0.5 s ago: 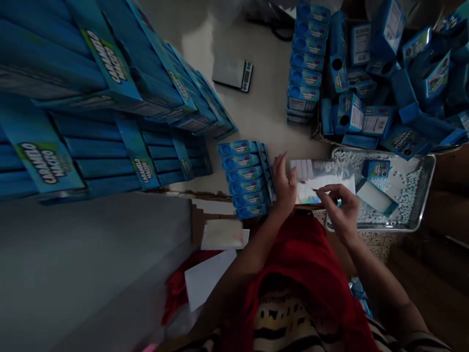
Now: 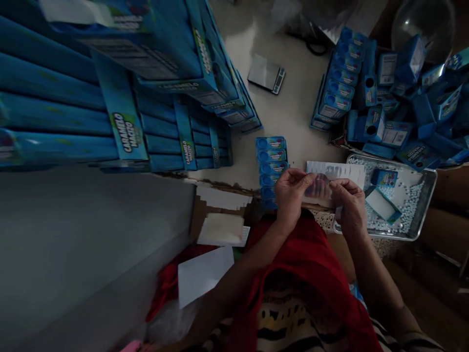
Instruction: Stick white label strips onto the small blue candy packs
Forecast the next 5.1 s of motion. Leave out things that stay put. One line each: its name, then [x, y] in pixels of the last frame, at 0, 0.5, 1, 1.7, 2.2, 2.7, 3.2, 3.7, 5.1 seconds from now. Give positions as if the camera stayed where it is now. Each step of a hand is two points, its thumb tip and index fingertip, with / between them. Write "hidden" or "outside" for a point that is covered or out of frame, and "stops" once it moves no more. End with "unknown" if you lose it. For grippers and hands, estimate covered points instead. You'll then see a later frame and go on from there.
white label strip: [322, 180] [262, 145] stops
white label strip: hidden hidden hidden [269, 165] [257, 163] [258, 156] [266, 157] stops
left hand: [316, 173]/[304, 176] [248, 142]/[240, 142] [249, 140]/[242, 141] [258, 161]/[256, 155] [254, 159]/[250, 167] [257, 152]/[253, 158] [262, 151]/[258, 157] [330, 189]/[336, 182] [313, 165]/[316, 167]
right hand: [330, 182]/[334, 187] [272, 140]/[275, 145] [273, 139]/[277, 143] [271, 128]/[288, 140] [268, 155]/[284, 152] [271, 151]/[283, 149] [271, 150]/[287, 146] [336, 178]/[334, 174] [341, 192]/[338, 194]

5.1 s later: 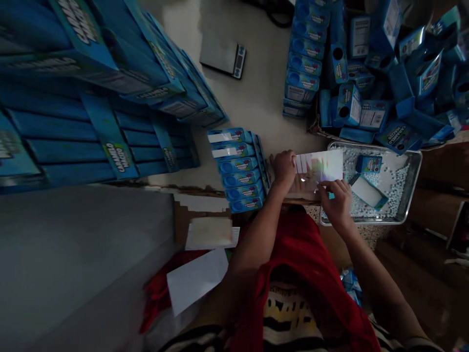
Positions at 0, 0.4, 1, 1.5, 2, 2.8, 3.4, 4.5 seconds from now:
glossy sheet of white labels: [317, 171] [316, 171] [304, 174] [304, 174] [304, 174] [312, 173] [315, 173] [307, 180]
white label strip: hidden [317, 177] [282, 182] [219, 166] [223, 167] [228, 167] stops
left hand: [292, 157]/[296, 159] [291, 159]/[296, 155] [273, 178]/[273, 180] [214, 163]/[205, 159] [216, 164]/[210, 161] unknown
right hand: [320, 185]/[319, 187] [322, 174]/[323, 178] [290, 179]/[297, 181] [232, 160]/[241, 167] [235, 160]/[245, 166] [297, 165]/[297, 158] [314, 158]/[314, 159] [312, 174]/[307, 165]

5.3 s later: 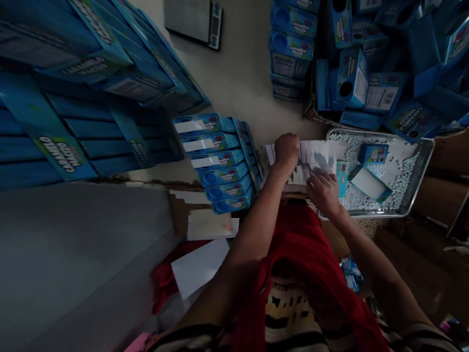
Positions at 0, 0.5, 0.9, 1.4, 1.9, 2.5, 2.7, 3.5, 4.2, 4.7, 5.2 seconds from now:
glossy sheet of white labels: [303, 163] [299, 164] [299, 164] [299, 164] [299, 164] [299, 164] [299, 164] [299, 164] [302, 160] [298, 171] [296, 177]
white label strip: hidden [311, 186] [239, 201] [208, 179] [224, 174] [211, 178] stops
white label strip: hidden [319, 206] [273, 206] [213, 206] [222, 198] [177, 221] [184, 213] [214, 195] [217, 192] stops
left hand: [297, 144]/[302, 143] [305, 177]/[302, 179] [227, 200]/[229, 202] [192, 178]/[199, 181] [219, 170]/[216, 174] [194, 212]/[199, 218] [194, 204]/[194, 211] [220, 188]/[213, 192] [305, 141]/[310, 140] [304, 146]/[305, 149] [301, 151]/[303, 153]
right hand: [310, 180]/[310, 183] [319, 188]/[324, 191] [254, 199]/[266, 200] [226, 174]/[232, 178] [229, 171]/[247, 173] [191, 202]/[230, 188] [211, 197]/[241, 184] [230, 186]/[251, 178] [324, 159]/[321, 151] [316, 162]/[311, 144] [313, 169]/[308, 149]

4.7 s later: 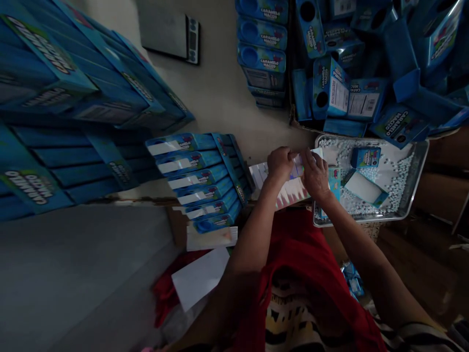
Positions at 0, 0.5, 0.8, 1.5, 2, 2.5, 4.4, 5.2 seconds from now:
glossy sheet of white labels: [289, 180] [288, 186] [288, 177] [278, 178] stops
tray of six blue candy packs: [195, 183] [195, 183] [195, 183] [195, 183] [195, 183] [195, 183] [197, 56] [225, 66]
white label strip: hidden hidden hidden [300, 202] [198, 240] [205, 227] [172, 104] [172, 104]
white label strip: hidden hidden hidden [308, 216] [219, 264] [221, 247] [245, 128] [216, 156]
left hand: [294, 154]/[295, 157] [291, 158]/[294, 161] [287, 157]/[290, 159] [291, 189]/[292, 193] [188, 243]/[188, 250] [193, 228]/[198, 232] [174, 19]/[199, 43] [193, 150]/[211, 150]
right hand: [307, 169]/[301, 152] [304, 177]/[297, 157] [304, 176]/[298, 165] [307, 204]/[313, 204] [207, 237]/[221, 236] [212, 223]/[226, 224] [231, 73]/[237, 105] [223, 166]/[226, 139]

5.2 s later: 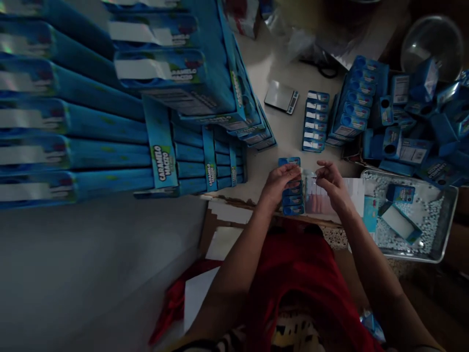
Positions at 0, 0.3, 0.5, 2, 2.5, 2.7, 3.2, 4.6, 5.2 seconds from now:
white label strip: [309, 174] [291, 178] [283, 165] stops
white label strip: hidden hidden hidden hidden hidden hidden hidden [307, 200] [282, 173]
white label strip: hidden hidden hidden hidden hidden hidden hidden [350, 226] [293, 189]
left hand: [301, 168]/[298, 170] [287, 173]/[281, 177] [278, 164]/[273, 169] [273, 168]/[269, 167] [347, 181]/[348, 182] [345, 181]/[347, 181] [344, 184]/[343, 185] [299, 197]/[297, 200] [278, 170]/[278, 174]
right hand: [317, 181]/[319, 164] [300, 173]/[311, 166] [293, 161]/[305, 155] [304, 164]/[301, 156] [357, 189]/[356, 179] [352, 188]/[349, 178] [354, 200]/[347, 185] [313, 198]/[316, 203] [293, 169]/[294, 172]

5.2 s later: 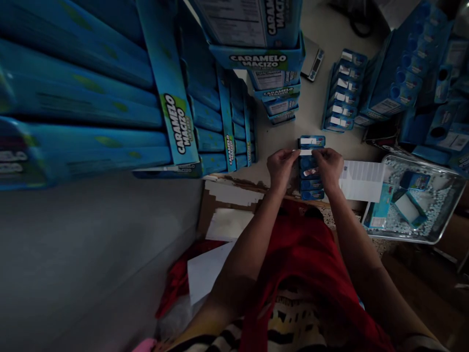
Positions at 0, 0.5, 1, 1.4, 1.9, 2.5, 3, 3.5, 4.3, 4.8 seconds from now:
glossy sheet of white labels: [358, 181] [358, 181] [358, 181] [358, 181] [358, 181] [358, 181] [358, 181] [358, 181] [356, 184] [366, 188]
white label strip: [311, 172] [316, 167] [320, 173] [317, 177] [306, 166] stops
left hand: [299, 149]/[296, 154] [301, 150]/[298, 154] [294, 150]/[291, 157] [316, 177]/[308, 180] [299, 166]/[295, 170] [299, 161]/[294, 165] [300, 161]/[294, 164] [297, 159]/[292, 158] [342, 190]/[337, 182] [340, 184]/[334, 174]
right hand: [315, 150]/[314, 153] [315, 150]/[323, 154] [324, 144]/[330, 154] [323, 150]/[328, 159] [316, 163]/[328, 161] [316, 160]/[327, 156] [317, 160]/[327, 154] [317, 159]/[320, 156] [380, 190]/[384, 186] [389, 197]/[390, 192]

